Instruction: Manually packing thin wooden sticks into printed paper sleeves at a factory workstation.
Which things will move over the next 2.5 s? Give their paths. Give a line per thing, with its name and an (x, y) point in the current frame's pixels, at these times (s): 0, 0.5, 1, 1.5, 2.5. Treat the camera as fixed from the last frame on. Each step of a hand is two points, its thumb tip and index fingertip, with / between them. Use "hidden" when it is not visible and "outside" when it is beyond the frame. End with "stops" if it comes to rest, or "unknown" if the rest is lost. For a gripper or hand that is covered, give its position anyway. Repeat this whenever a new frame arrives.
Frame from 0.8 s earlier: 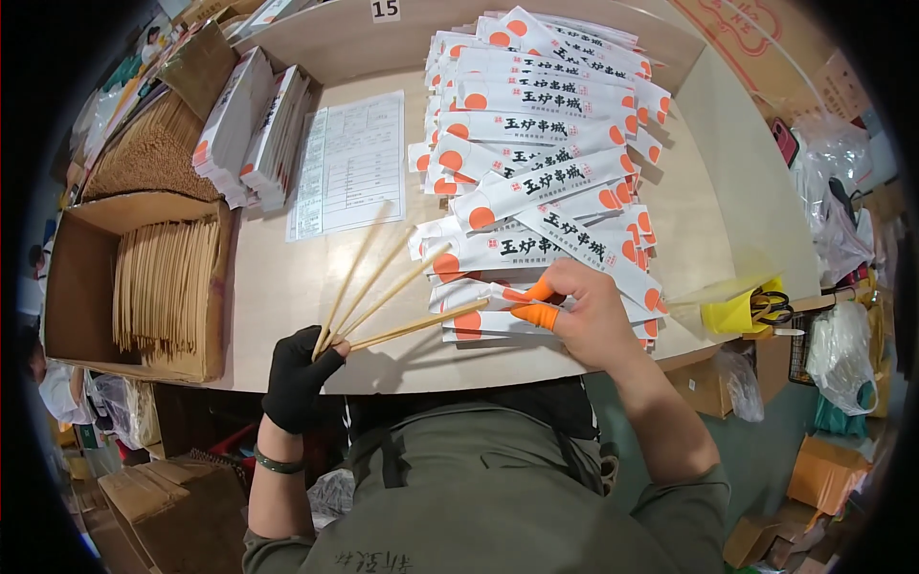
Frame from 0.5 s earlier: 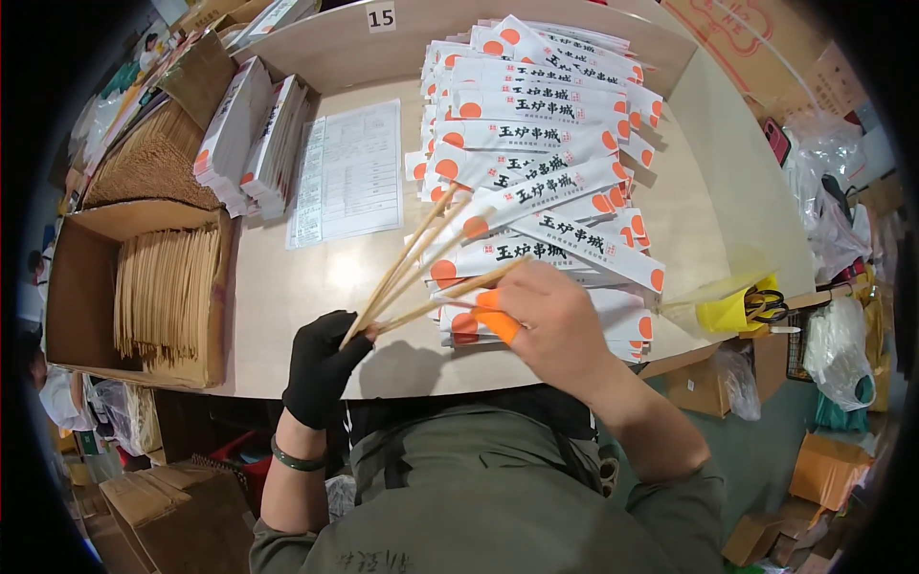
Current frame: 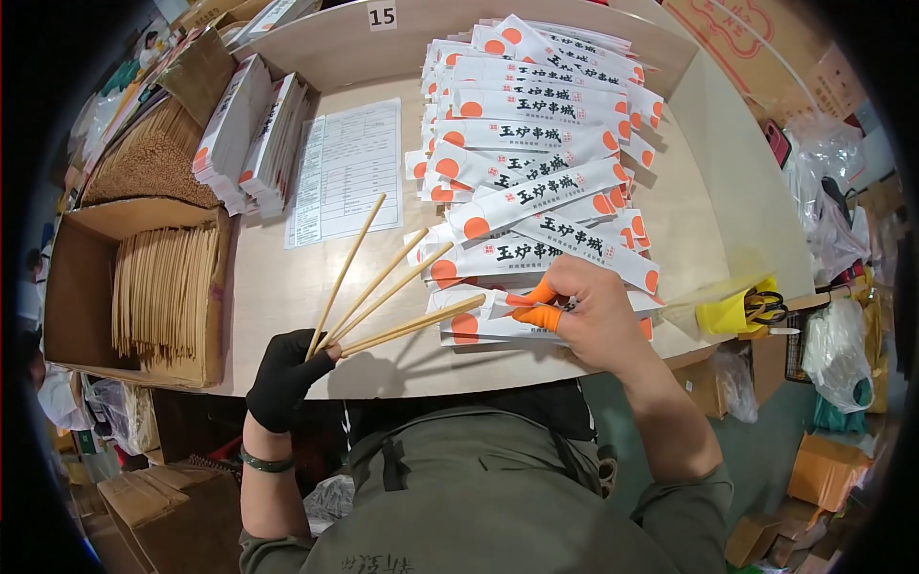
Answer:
bunch of thin wooden sticks: (376, 298) (337, 220) (378, 250) (410, 328) hidden
white printed paper sleeve with orange dots: (567, 303) (535, 314) (554, 255) stops
white printed paper sleeve with orange dots: (534, 326) (547, 319) (557, 314) (567, 300) (534, 248)
left hand: (337, 351)/(339, 356) (382, 320)/(396, 326) (371, 316)/(383, 312) (356, 369)/(360, 354) (193, 327)/(187, 328)
right hand: (521, 317)/(531, 304) (456, 352)/(453, 337) (498, 343)/(501, 335) (510, 311)/(532, 303) (554, 254)/(540, 195)

